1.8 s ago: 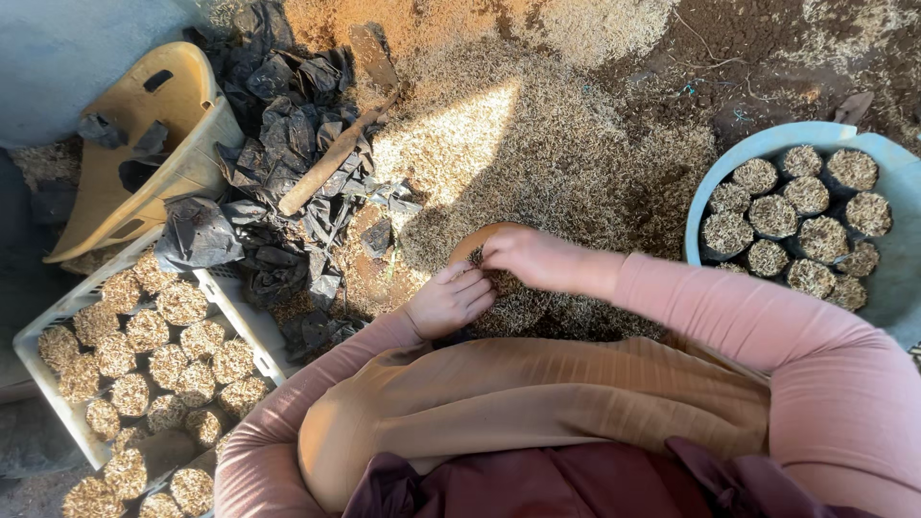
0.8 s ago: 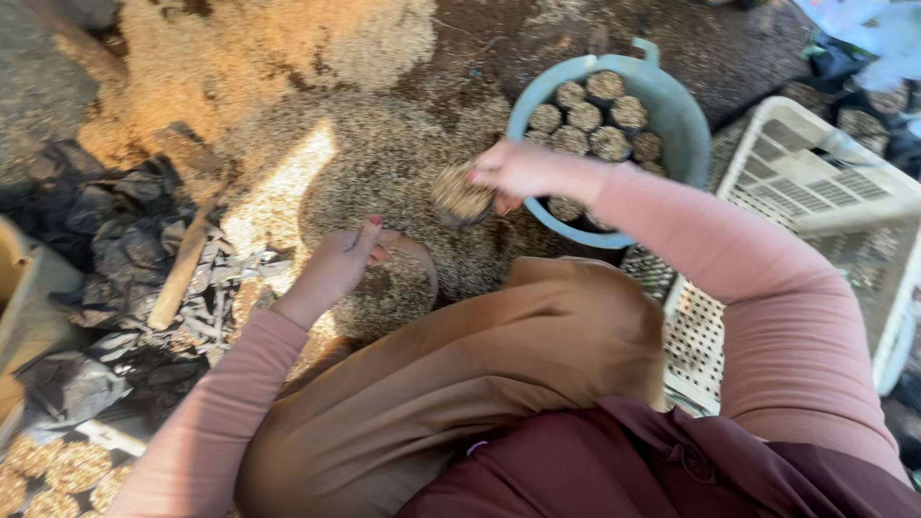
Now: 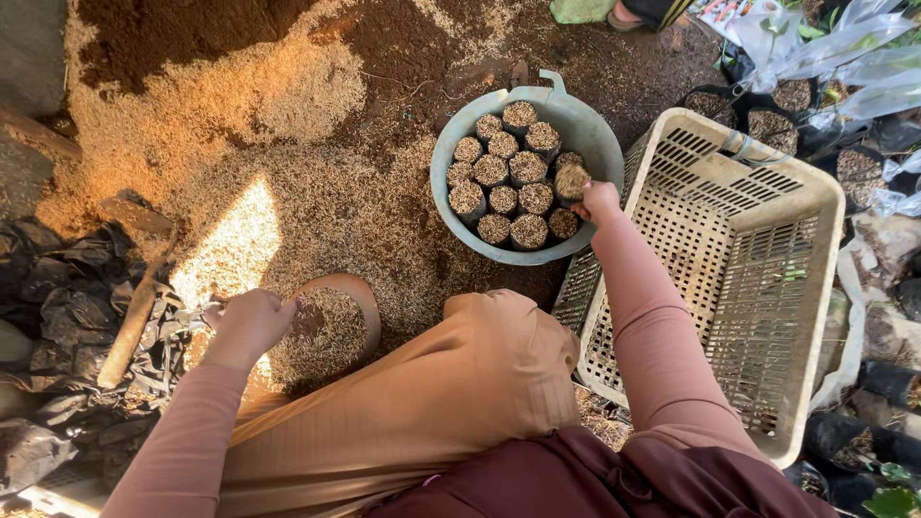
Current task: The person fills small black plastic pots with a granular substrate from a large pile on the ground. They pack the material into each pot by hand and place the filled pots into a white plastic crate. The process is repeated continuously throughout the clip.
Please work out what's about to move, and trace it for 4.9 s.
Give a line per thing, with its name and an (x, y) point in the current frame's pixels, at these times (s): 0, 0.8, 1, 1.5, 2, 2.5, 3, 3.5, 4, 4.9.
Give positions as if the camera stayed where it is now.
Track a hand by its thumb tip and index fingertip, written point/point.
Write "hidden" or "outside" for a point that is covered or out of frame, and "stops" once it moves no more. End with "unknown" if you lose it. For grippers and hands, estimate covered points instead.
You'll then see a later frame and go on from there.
small black plastic pot filled with substrate: (571, 183) (573, 189) (534, 192) hidden hidden hidden hidden (558, 193) stops
small black plastic pot (soft polybag): hidden hidden hidden hidden hidden hidden (136, 375) (222, 194) (242, 206) (288, 227)
left hand: (291, 305)/(285, 336) (198, 306)/(203, 308) (178, 316)/(166, 320) (206, 464)/(206, 465) (212, 467)/(173, 476) (100, 439)/(98, 441) (119, 393)/(105, 395) (214, 188)/(210, 182) (242, 219)/(207, 208) (264, 244)/(248, 227)
right hand: (586, 176)/(583, 193) (573, 175)/(582, 172) (533, 171)/(536, 172) (389, 216)/(371, 202) (414, 269)/(405, 258) (441, 277)/(432, 264) (390, 286)/(379, 275) (211, 250)/(200, 189) (257, 185)/(248, 178) (307, 208)/(298, 192)

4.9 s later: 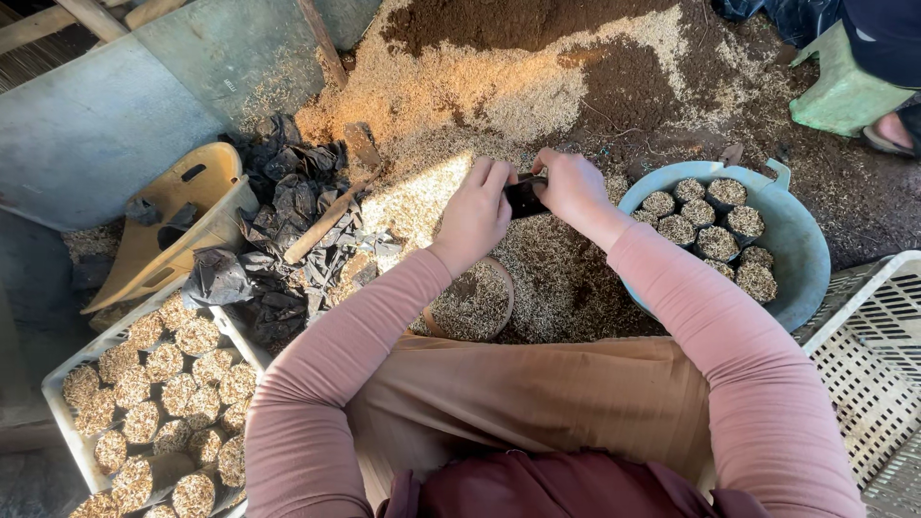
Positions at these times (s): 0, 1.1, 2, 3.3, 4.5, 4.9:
small black plastic pot (soft polybag): (524, 197) (436, 214) (379, 167) (465, 245) (473, 271) (451, 259)
left hand: (509, 202)/(509, 183) (429, 218)/(421, 215) (364, 183)/(360, 155) (444, 251)/(460, 240) (461, 269)/(461, 256) (420, 243)/(443, 234)
right hand: (538, 189)/(538, 173) (523, 210)/(528, 211) (447, 205)/(430, 211) (476, 220)/(509, 201) (456, 220)/(465, 209) (493, 163)/(492, 167)

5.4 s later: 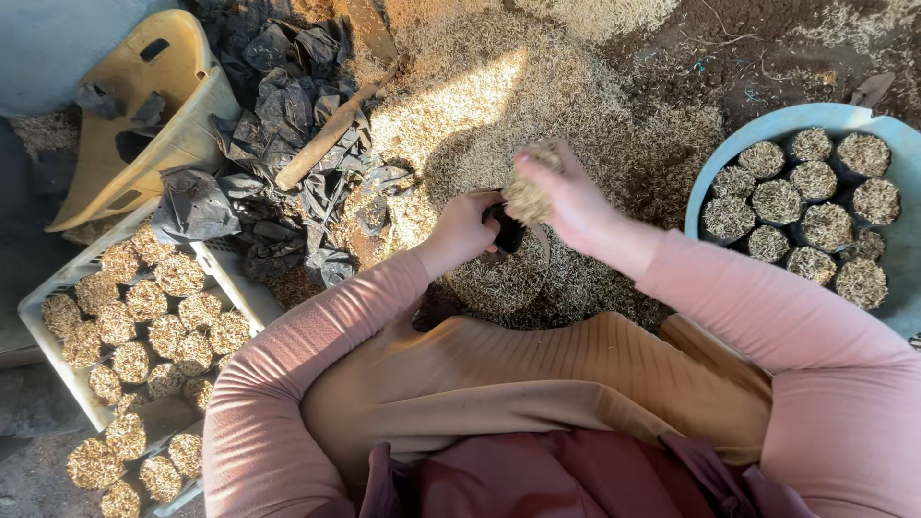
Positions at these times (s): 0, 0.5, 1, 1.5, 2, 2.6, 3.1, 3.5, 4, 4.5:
small black plastic pot (soft polybag): (505, 229) (498, 227) (497, 232) (508, 228) (493, 244) (502, 230) (502, 229) (505, 240) (492, 240) (493, 243)
left hand: (490, 224)/(508, 203) (486, 228)/(500, 216) (473, 226)/(493, 208) (481, 227)/(501, 204) (478, 235)/(481, 239) (473, 227)/(490, 212) (477, 226)/(498, 210) (481, 237)/(491, 237) (474, 243)/(491, 224) (467, 239)/(486, 212)
right hand: (520, 164)/(526, 152) (525, 238)/(518, 237) (551, 160)/(569, 154) (524, 187)/(532, 159) (482, 226)/(485, 182) (514, 140)/(515, 131) (520, 184)/(519, 160) (494, 231)/(488, 194) (506, 246)/(488, 235) (522, 229)/(502, 235)

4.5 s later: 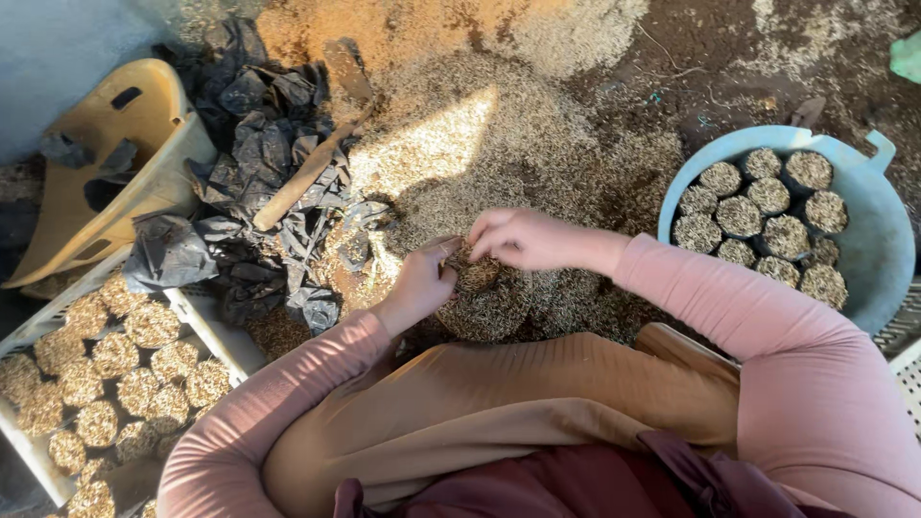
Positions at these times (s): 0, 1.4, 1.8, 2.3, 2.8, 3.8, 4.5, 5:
left hand: (448, 266)/(465, 240) (455, 271)/(462, 284) (464, 284)/(469, 308) (460, 288)/(468, 311) (462, 293)/(470, 318) (464, 278)/(444, 283) (454, 278)/(463, 259) (457, 277)/(464, 281)
right hand: (501, 254)/(482, 261) (488, 281)/(465, 270) (488, 302)/(466, 277) (475, 274)/(460, 258) (499, 300)/(472, 286) (502, 226)/(505, 209) (479, 283)/(462, 271) (474, 290)/(460, 276)

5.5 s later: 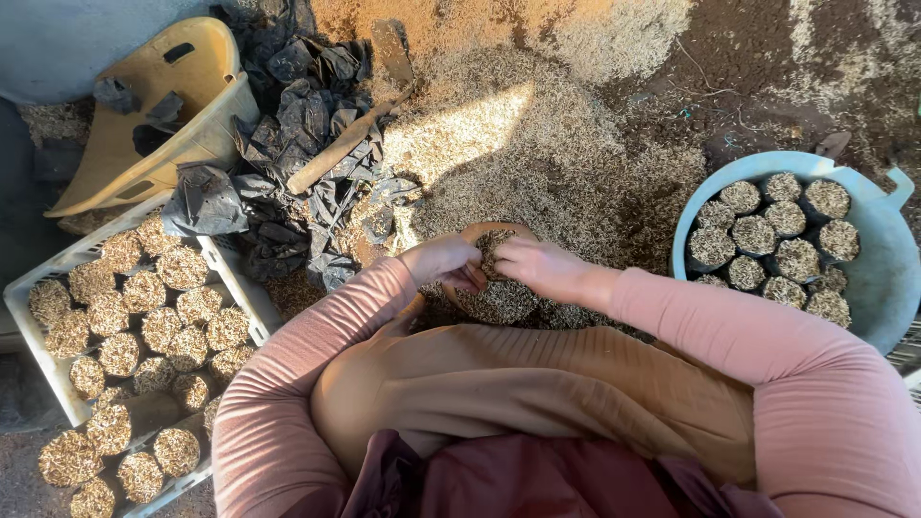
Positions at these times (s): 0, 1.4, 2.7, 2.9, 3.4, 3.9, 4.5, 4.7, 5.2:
left hand: (480, 259)/(482, 271) (475, 251)/(482, 269) (478, 259)/(478, 276) (481, 261)/(488, 272) (484, 260)/(494, 263) (488, 274)/(500, 293) (490, 271)/(493, 289) (490, 266)/(494, 289) (486, 249)/(478, 253)
right hand: (520, 270)/(498, 265) (499, 240)/(495, 230) (501, 250)/(494, 239) (500, 270)/(483, 260) (500, 257)/(484, 252) (505, 266)/(494, 250) (505, 283)/(495, 276) (501, 259)/(497, 255) (512, 263)/(502, 257)

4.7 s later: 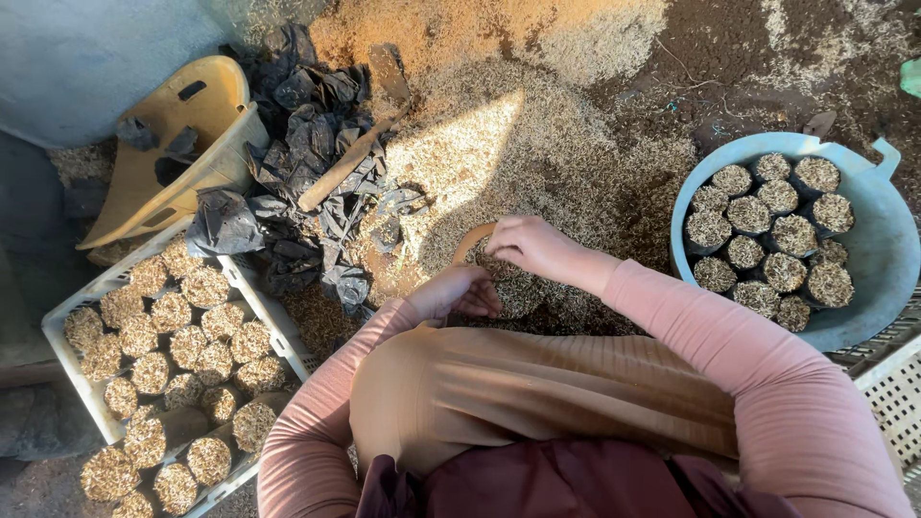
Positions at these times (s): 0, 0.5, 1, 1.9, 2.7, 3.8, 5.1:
small black plastic pot (soft polybag): (495, 263) (489, 261) (488, 260) (495, 266) (302, 298) (182, 394) (166, 440)
left hand: (486, 270)/(491, 293) (480, 253)/(473, 259) (478, 251)/(474, 260) (480, 262)/(470, 282) (275, 315)/(287, 312) (166, 395)/(157, 369) (320, 240)/(310, 238)
right hand: (496, 261)/(492, 258) (506, 265)/(496, 260) (509, 272)/(493, 267) (504, 246)/(510, 234) (534, 241)/(531, 218) (597, 259)/(590, 246) (614, 287)/(607, 274)

